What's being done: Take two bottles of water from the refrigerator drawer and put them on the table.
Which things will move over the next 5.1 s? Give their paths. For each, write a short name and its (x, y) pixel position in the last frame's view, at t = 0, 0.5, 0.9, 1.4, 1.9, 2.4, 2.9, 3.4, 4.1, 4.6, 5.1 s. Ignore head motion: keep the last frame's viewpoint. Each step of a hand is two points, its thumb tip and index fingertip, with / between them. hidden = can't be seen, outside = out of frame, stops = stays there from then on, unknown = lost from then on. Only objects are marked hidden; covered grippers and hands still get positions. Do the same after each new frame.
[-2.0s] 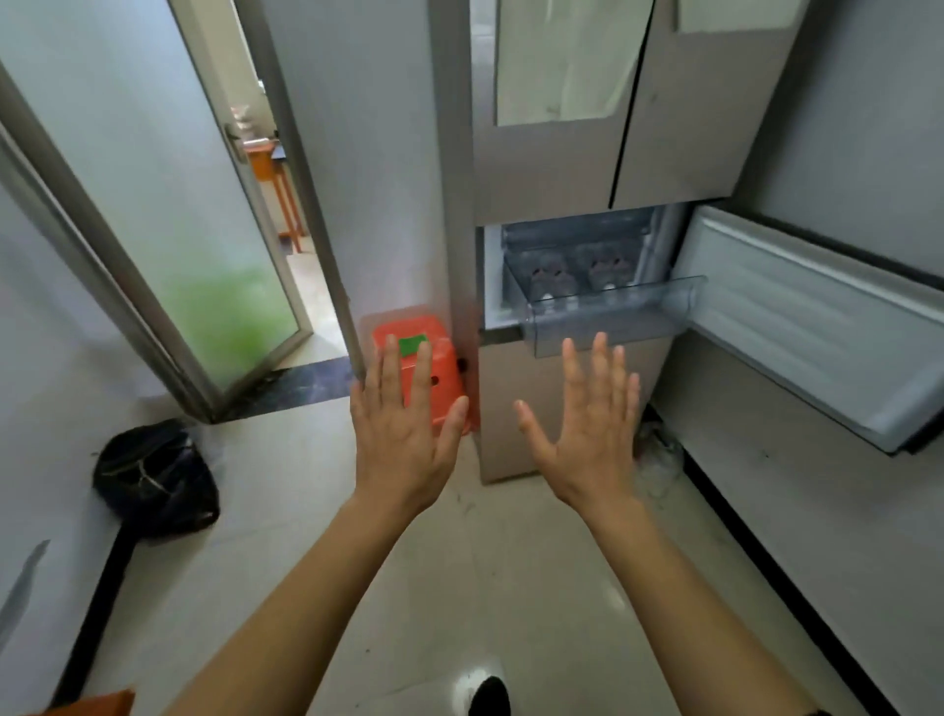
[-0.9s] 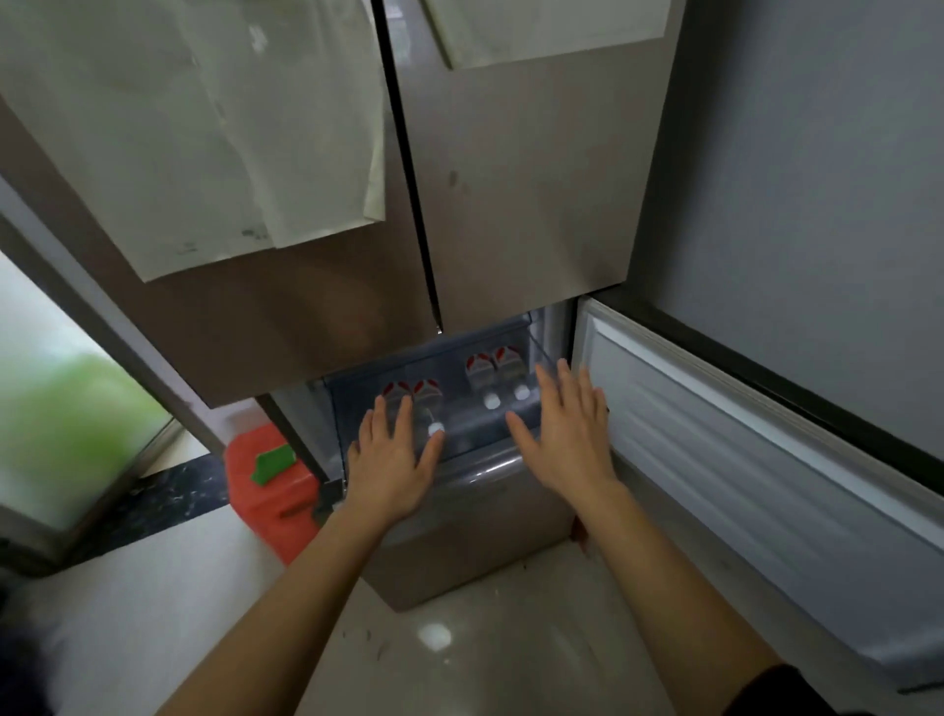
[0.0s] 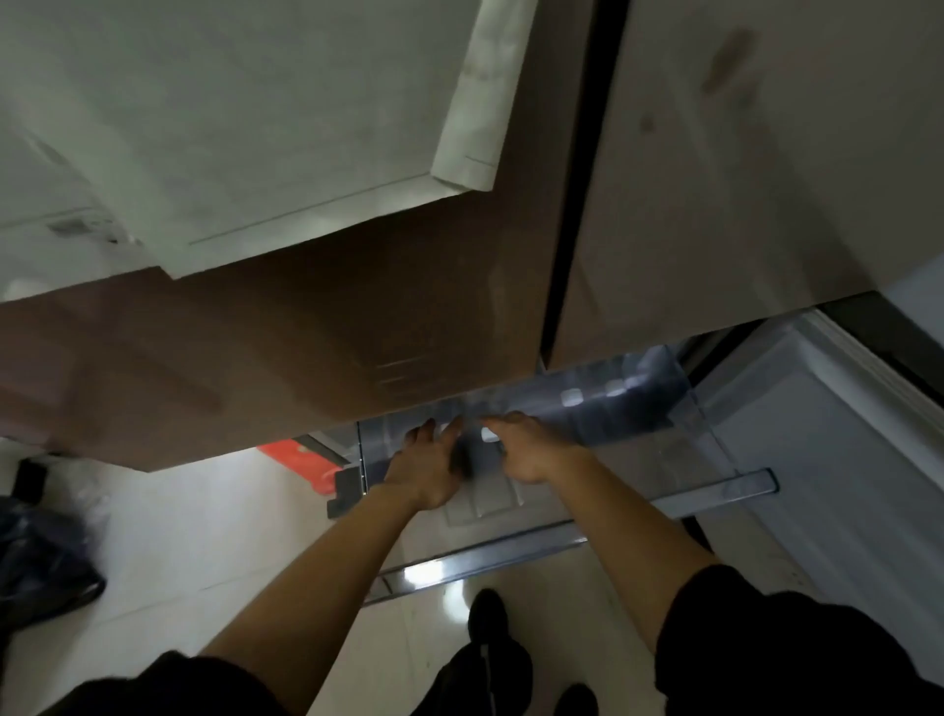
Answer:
clear water bottle with red label: (443, 416) (453, 424) (453, 439) (441, 458) (441, 508) (435, 515) (433, 500) (402, 522) hidden hidden hidden
clear water bottle with red label: (485, 412) (502, 417) (517, 437) (522, 450) (524, 448) (542, 437) (545, 462) (524, 482) hidden hidden hidden
left hand: (458, 469)/(457, 411) (467, 499)/(477, 461) (458, 515)/(473, 500) (446, 497)/(431, 468) (443, 485)/(415, 477) (441, 494)/(402, 482) (470, 499)/(413, 476) (445, 520)/(366, 497) unknown
right hand: (507, 452)/(478, 415) (530, 495)/(500, 461) (538, 508)/(544, 498) (530, 513)/(543, 495) (523, 520)/(536, 494) (535, 452)/(537, 419) (512, 497)/(550, 428) (507, 515)/(528, 437) outside unknown

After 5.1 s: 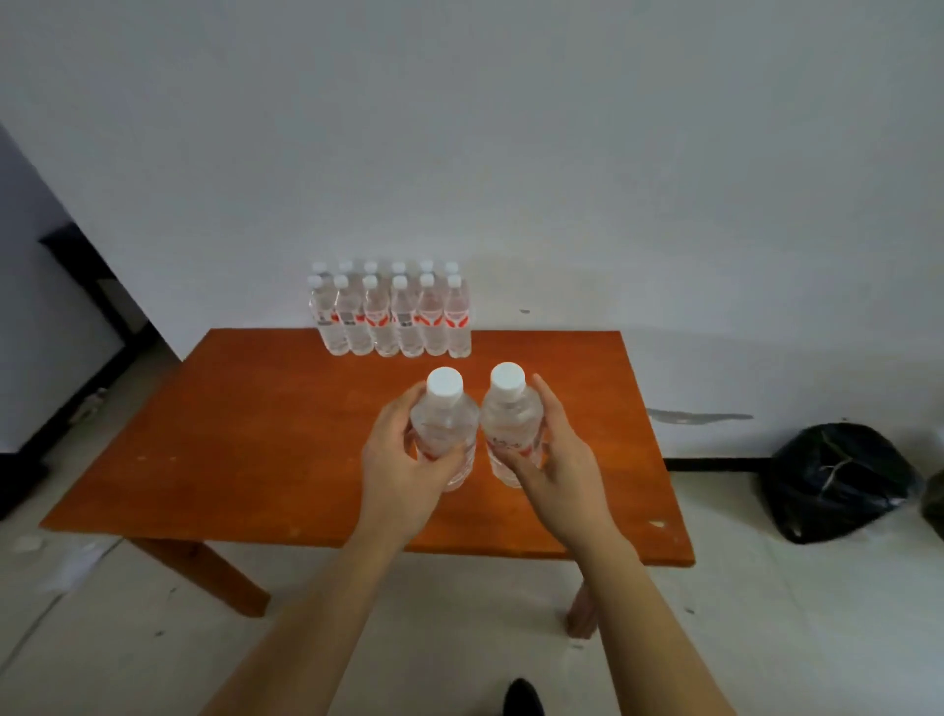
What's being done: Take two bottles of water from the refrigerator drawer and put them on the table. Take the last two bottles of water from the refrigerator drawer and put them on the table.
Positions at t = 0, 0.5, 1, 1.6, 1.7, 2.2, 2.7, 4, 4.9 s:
clear water bottle with red label: (444, 430) (386, 321) (334, 326) (338, 321) (337, 320) (324, 293) hidden hidden hidden
clear water bottle with red label: (510, 427) (433, 318) (362, 325) (362, 316) (362, 317) (348, 295) hidden hidden hidden
left hand: (470, 446)/(427, 383) (403, 334)/(376, 291) (339, 332)/(334, 309) (341, 327)/(338, 305) (341, 326)/(337, 302) (352, 271)/(352, 252) (613, 432)/(630, 360) unknown
right hand: (495, 444)/(537, 374) (426, 345)/(443, 295) (363, 348)/(375, 318) (365, 338)/(381, 313) (363, 339)/(383, 314) (407, 285)/(430, 262) (721, 565)/(864, 584) unknown

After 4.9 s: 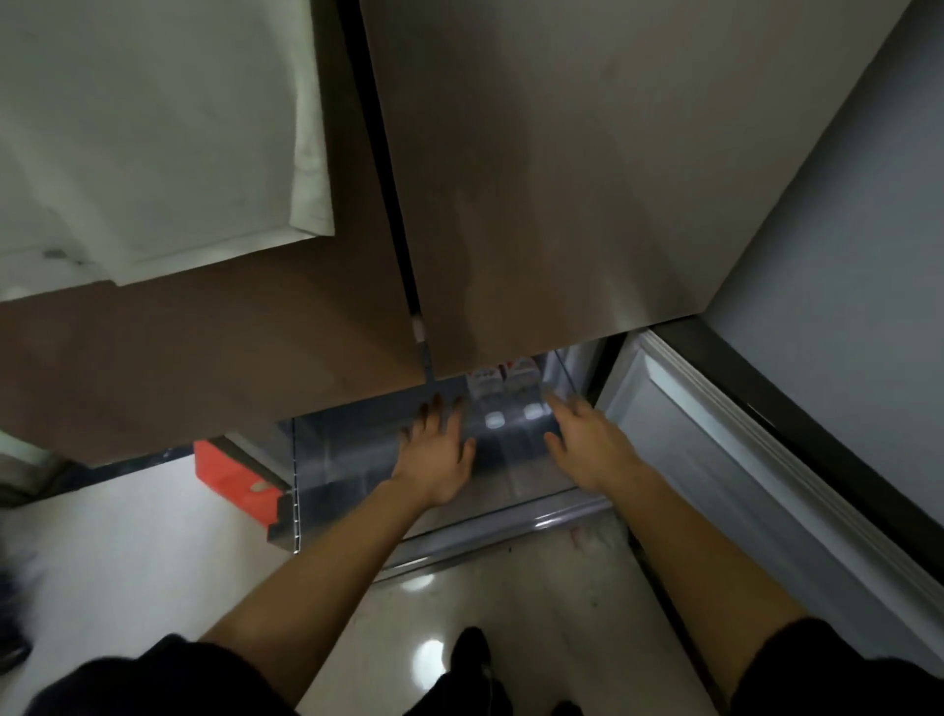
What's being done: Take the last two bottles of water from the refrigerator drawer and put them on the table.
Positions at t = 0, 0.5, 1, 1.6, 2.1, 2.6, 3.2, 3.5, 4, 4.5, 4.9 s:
clear water bottle with red label: (487, 388) (487, 388) (490, 400) (443, 411) (416, 466) (413, 467) (193, 685) outside hidden hidden hidden
clear water bottle with red label: (524, 379) (524, 379) (531, 400) (525, 395) (530, 440) (527, 445) (292, 584) outside hidden hidden hidden
left hand: (471, 438)/(456, 395) (467, 458)/(455, 416) (502, 445)/(506, 410) (438, 423)/(425, 415) (432, 455)/(397, 431) (443, 484)/(392, 440) (263, 673)/(127, 634) unknown
right hand: (547, 431)/(546, 390) (542, 440)/(510, 398) (543, 475)/(520, 437) (513, 434)/(513, 419) (508, 442)/(533, 400) (510, 466)/(534, 412) (303, 630)/(268, 523) outside unknown

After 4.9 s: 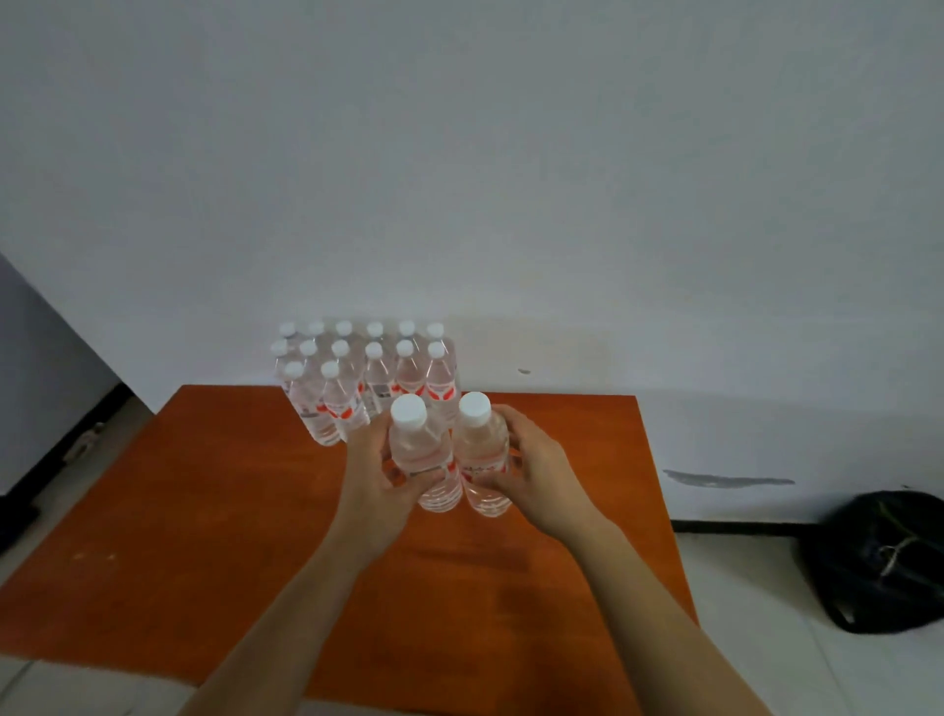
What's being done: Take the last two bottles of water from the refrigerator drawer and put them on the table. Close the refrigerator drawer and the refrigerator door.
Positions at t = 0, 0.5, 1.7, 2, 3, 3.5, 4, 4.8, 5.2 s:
clear water bottle with red label: (425, 455) (380, 421) (366, 387) (354, 372) hidden hidden hidden hidden hidden
clear water bottle with red label: (482, 455) (423, 421) (398, 391) (384, 375) hidden hidden hidden hidden hidden
left hand: (443, 475)/(419, 413) (389, 435)/(385, 389) (371, 401)/(359, 366) (355, 350)/(347, 327) outside unknown
right hand: (471, 479)/(482, 410) (421, 439)/(441, 400) (399, 410)/(415, 389) (401, 358)/(420, 348) unknown

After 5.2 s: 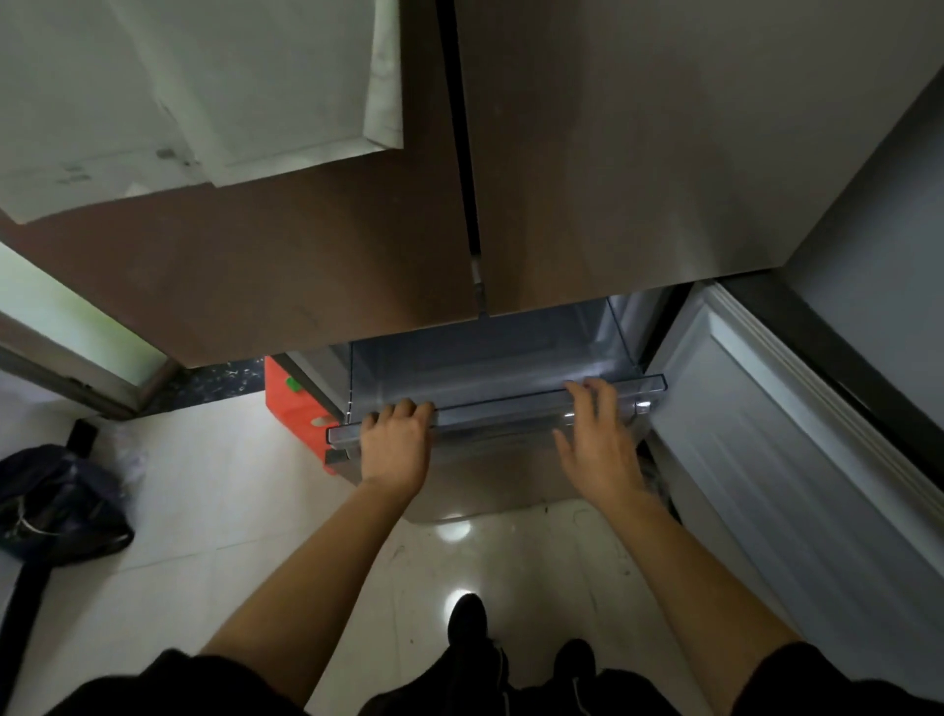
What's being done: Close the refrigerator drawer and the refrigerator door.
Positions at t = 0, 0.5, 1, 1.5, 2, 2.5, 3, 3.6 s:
clear plastic refrigerator drawer: (494, 376) (491, 365) (487, 348) (486, 335) (455, 332) stops
refrigerator door with white lining: (811, 465) (811, 465) (811, 465) (811, 465) (935, 600) (886, 564) (669, 543) (524, 397)
left hand: (426, 432)/(426, 412) (437, 435)/(417, 390) (431, 433)/(416, 367) (427, 409)/(417, 352) (685, 419)/(694, 367) (882, 521)/(909, 460) outside/(745, 648) (273, 584)/(264, 518)
right hand: (558, 437)/(569, 393) (535, 428)/(557, 375) (527, 412)/(529, 336) (530, 382)/(534, 323) outside outside outside/(821, 677) (375, 556)/(422, 479)

